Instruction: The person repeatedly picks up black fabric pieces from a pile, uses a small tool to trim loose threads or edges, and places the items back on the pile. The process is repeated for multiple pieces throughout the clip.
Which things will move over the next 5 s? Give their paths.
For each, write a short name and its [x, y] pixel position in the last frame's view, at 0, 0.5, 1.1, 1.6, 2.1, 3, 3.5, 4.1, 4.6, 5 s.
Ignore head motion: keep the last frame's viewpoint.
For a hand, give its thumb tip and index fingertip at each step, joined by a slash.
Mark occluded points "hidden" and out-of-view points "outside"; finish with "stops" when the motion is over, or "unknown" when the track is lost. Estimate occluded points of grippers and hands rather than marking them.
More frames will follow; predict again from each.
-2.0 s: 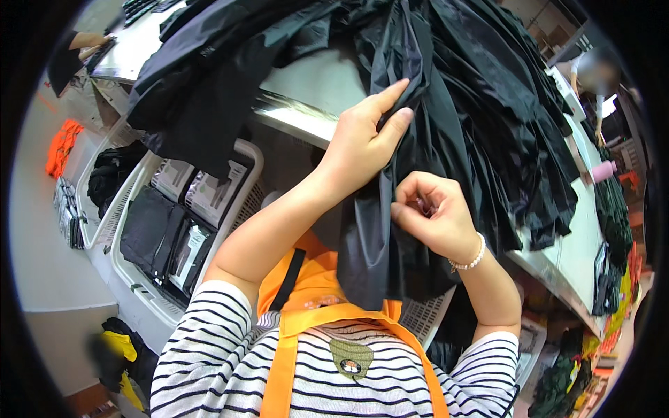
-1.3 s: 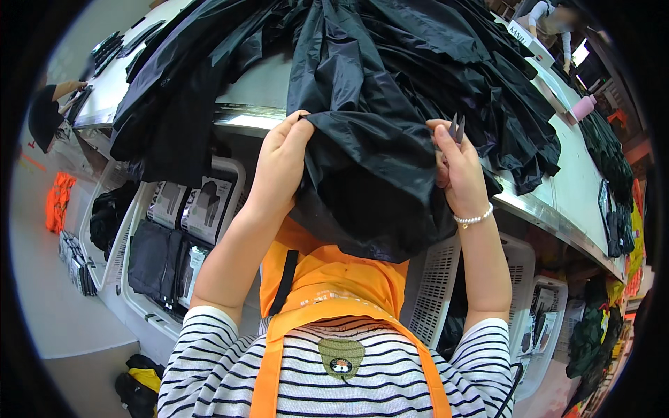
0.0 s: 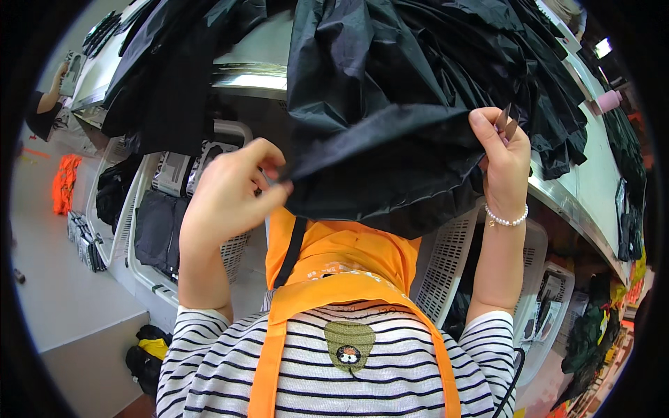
small metal thread snips: [506, 125] [481, 130] [497, 138] [482, 146] [486, 138] [458, 116] [370, 47] [297, 11] [468, 14] [388, 7]
black nylon garment piece: [376, 146] [380, 153] [400, 142] [403, 142] [409, 148] [407, 143] [370, 106] [339, 120] [369, 110] [369, 110]
black nylon garment piece: hidden hidden hidden hidden hidden hidden hidden [274, 12] [363, 2] outside
left hand: [283, 193]/[277, 165] [420, 120]/[432, 93] [412, 91]/[430, 87] [434, 106]/[436, 83] [441, 124]/[437, 119] [437, 106]/[433, 104] [441, 180]/[450, 170] [407, 232]/[413, 216] [291, 32]/[290, 8] [319, 22]/outside
right hand: [472, 113]/[468, 119] [426, 147]/[457, 127] [464, 130]/[474, 116] [452, 127]/[459, 115] [459, 120]/[470, 112] [448, 118]/[457, 111] [473, 96]/[481, 86] [275, 24]/[292, 24] [441, 10]/[452, 21] [378, 11]/outside

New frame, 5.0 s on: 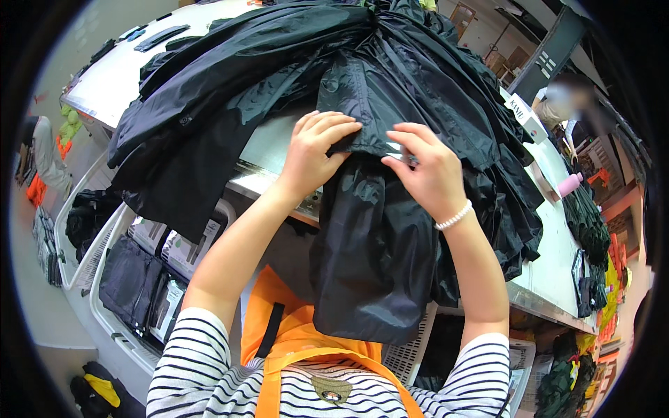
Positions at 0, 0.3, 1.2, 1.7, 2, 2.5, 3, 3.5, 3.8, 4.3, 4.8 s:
small metal thread snips: [403, 156] [386, 143] hidden hidden hidden [430, 262] [465, 238] [362, 245] [358, 221] [396, 251] [397, 254]
black nylon garment piece: [374, 256] [374, 256] [405, 268] [366, 263] hidden hidden hidden hidden hidden hidden hidden
black nylon garment piece: [382, 115] [377, 99] [420, 154] [428, 134] [428, 134] [428, 134] hidden hidden hidden hidden hidden
black nylon garment piece: [183, 188] [183, 188] [183, 188] [175, 180] [276, 218] [356, 236] [372, 233] [363, 207] [363, 198] [356, 207] [378, 215]
left hand: [340, 150]/[353, 131] [351, 131]/[355, 125] [415, 192]/[425, 172] [212, 176]/[209, 175] [246, 138]/[270, 133] [347, 151]/[363, 155] [308, 281]/[295, 248] [310, 259]/[311, 241] [316, 267]/[312, 267] [319, 260]/[332, 265] [342, 262]/[343, 264]
right hand: [394, 157]/[401, 138] [377, 142]/[380, 132] [339, 114]/[334, 114] [339, 131]/[333, 136] [342, 136]/[330, 145] [404, 240]/[412, 232] [447, 226]/[453, 226] [355, 247]/[348, 241] [329, 226]/[345, 231] [351, 252]/[360, 243] [367, 251]/[373, 251]

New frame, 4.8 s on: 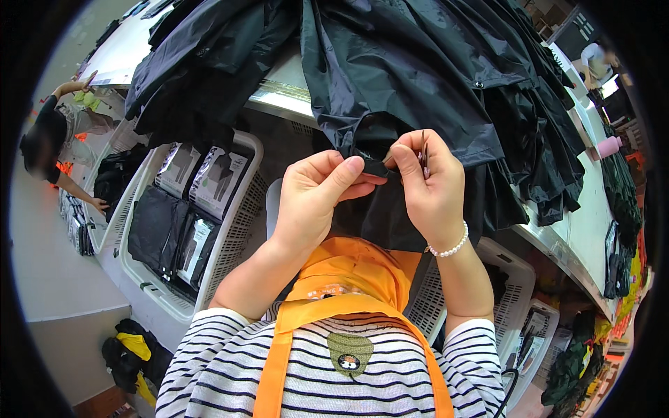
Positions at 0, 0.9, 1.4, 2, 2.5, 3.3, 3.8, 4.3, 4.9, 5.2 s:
small metal thread snips: [424, 157] [389, 164] [391, 162] [393, 166] [445, 170] [451, 135] [453, 115] [409, 96] [373, 85] [380, 73]
black nylon garment piece: [397, 104] [390, 107] [391, 107] [394, 105] [420, 107] [430, 91] [428, 80] [415, 89] [487, 108] [487, 108]
black nylon garment piece: hidden hidden hidden hidden hidden hidden hidden hidden [210, 19] outside
left hand: [359, 164]/[361, 168] [352, 165]/[346, 149] [354, 166]/[348, 152] [361, 173]/[354, 160] [370, 127]/[391, 100] [430, 99]/[426, 113] [431, 93]/[428, 114] [448, 128]/[433, 138] [239, 49]/[214, 26] [209, 27]/[209, 5]
right hand: [389, 153]/[396, 153] [383, 175]/[394, 158] [388, 174]/[398, 160] [384, 179]/[400, 160] [418, 157]/[413, 153] [454, 124]/[474, 114] [446, 116]/[461, 115] [460, 105]/[474, 98] [377, 87]/[372, 78] [378, 68]/[373, 60]

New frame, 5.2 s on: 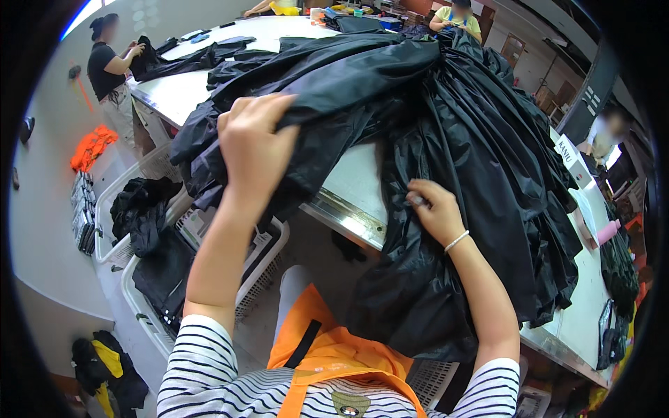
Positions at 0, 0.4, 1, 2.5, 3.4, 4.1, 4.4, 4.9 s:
small metal thread snips: [418, 200] [416, 236] [467, 261] [480, 308] [487, 273] [482, 269] [490, 269] [471, 268]
black nylon garment piece: [298, 99] [416, 185] [411, 220] [438, 218] [438, 229] stops
left hand: [289, 127]/[295, 104] [439, 254]/[443, 241] [371, 248]/[370, 244] [444, 210]/[441, 214] [443, 216]/[443, 225] [446, 265]/[446, 255] [455, 261]/[452, 255] [456, 262]/[454, 256]
right hand: [418, 195]/[414, 185] [398, 246]/[405, 216] [441, 262]/[445, 266] [456, 282]/[462, 280] [451, 269]/[463, 251] [465, 258]/[465, 260] [473, 259]/[477, 251] [466, 272]/[473, 264]

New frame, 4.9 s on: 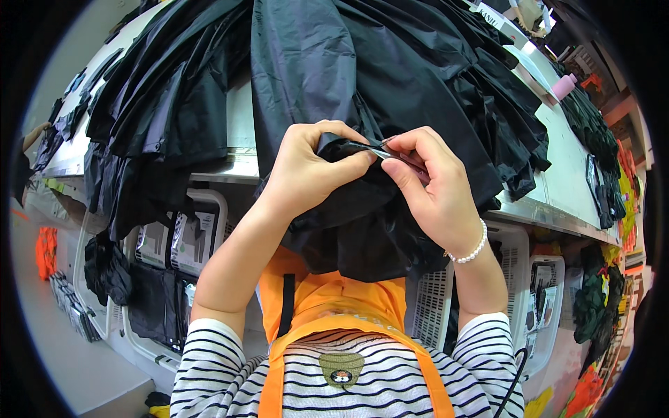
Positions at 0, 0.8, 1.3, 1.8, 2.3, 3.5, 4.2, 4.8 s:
small metal thread snips: [393, 157] [433, 132] [429, 236] [447, 235] [427, 210] [302, 142] [323, 116] [415, 87]
black nylon garment piece: [324, 125] [316, 131] [333, 152] [336, 153] [323, 149] [375, 161] [337, 180] [337, 180]
black nylon garment piece: [191, 125] [191, 125] [191, 125] [191, 125] [191, 125] [191, 125] [225, 87] [308, 70]
left hand: [369, 156]/[366, 150] [389, 187]/[395, 165] [334, 216]/[328, 215] [345, 216]/[328, 211] [353, 207]/[342, 216] [434, 237]/[434, 223] [241, 120]/[236, 117] [277, 125]/[264, 103]
right hand: [387, 164]/[394, 151] [399, 147]/[400, 117] [404, 199]/[413, 201] [410, 199]/[432, 203] [407, 233]/[416, 190] [293, 151]/[297, 140] [293, 136]/[288, 98] [394, 85]/[385, 73]

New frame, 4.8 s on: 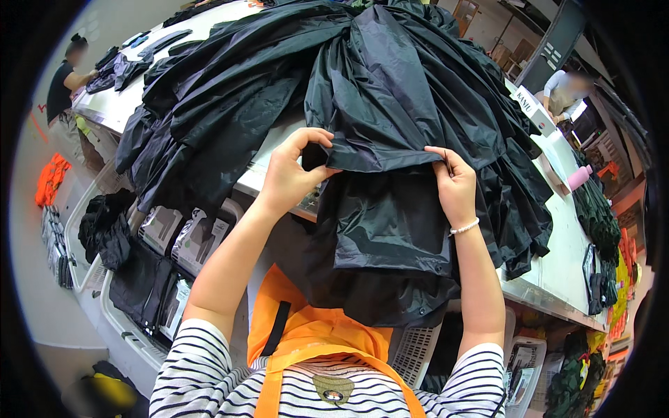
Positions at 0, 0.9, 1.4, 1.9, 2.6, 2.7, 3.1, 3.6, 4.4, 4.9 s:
small metal thread snips: [450, 167] [445, 161] [423, 154] [435, 160] [405, 116] [399, 109] [396, 97] [325, 184] [348, 125] [349, 128]
black nylon garment piece: [371, 131] [359, 124] [346, 109] [340, 135] [325, 120] [327, 118] [316, 114] [317, 107] [306, 100] [310, 100]
left hand: [331, 169]/[327, 147] [319, 150]/[314, 116] [387, 119]/[382, 115] [281, 172]/[260, 136] [284, 146]/[279, 137] [287, 154]/[287, 151] [285, 159]/[290, 166] [282, 146]/[305, 150] [306, 141]/[307, 130] [310, 137]/[304, 131]
right hand: [433, 161]/[429, 149] [419, 149]/[420, 159] [392, 145]/[395, 138] [415, 156]/[417, 154] [368, 114]/[382, 129] [374, 102]/[389, 128] [370, 89]/[386, 115] [304, 166]/[309, 154] [314, 137]/[312, 129] [338, 134]/[346, 124]

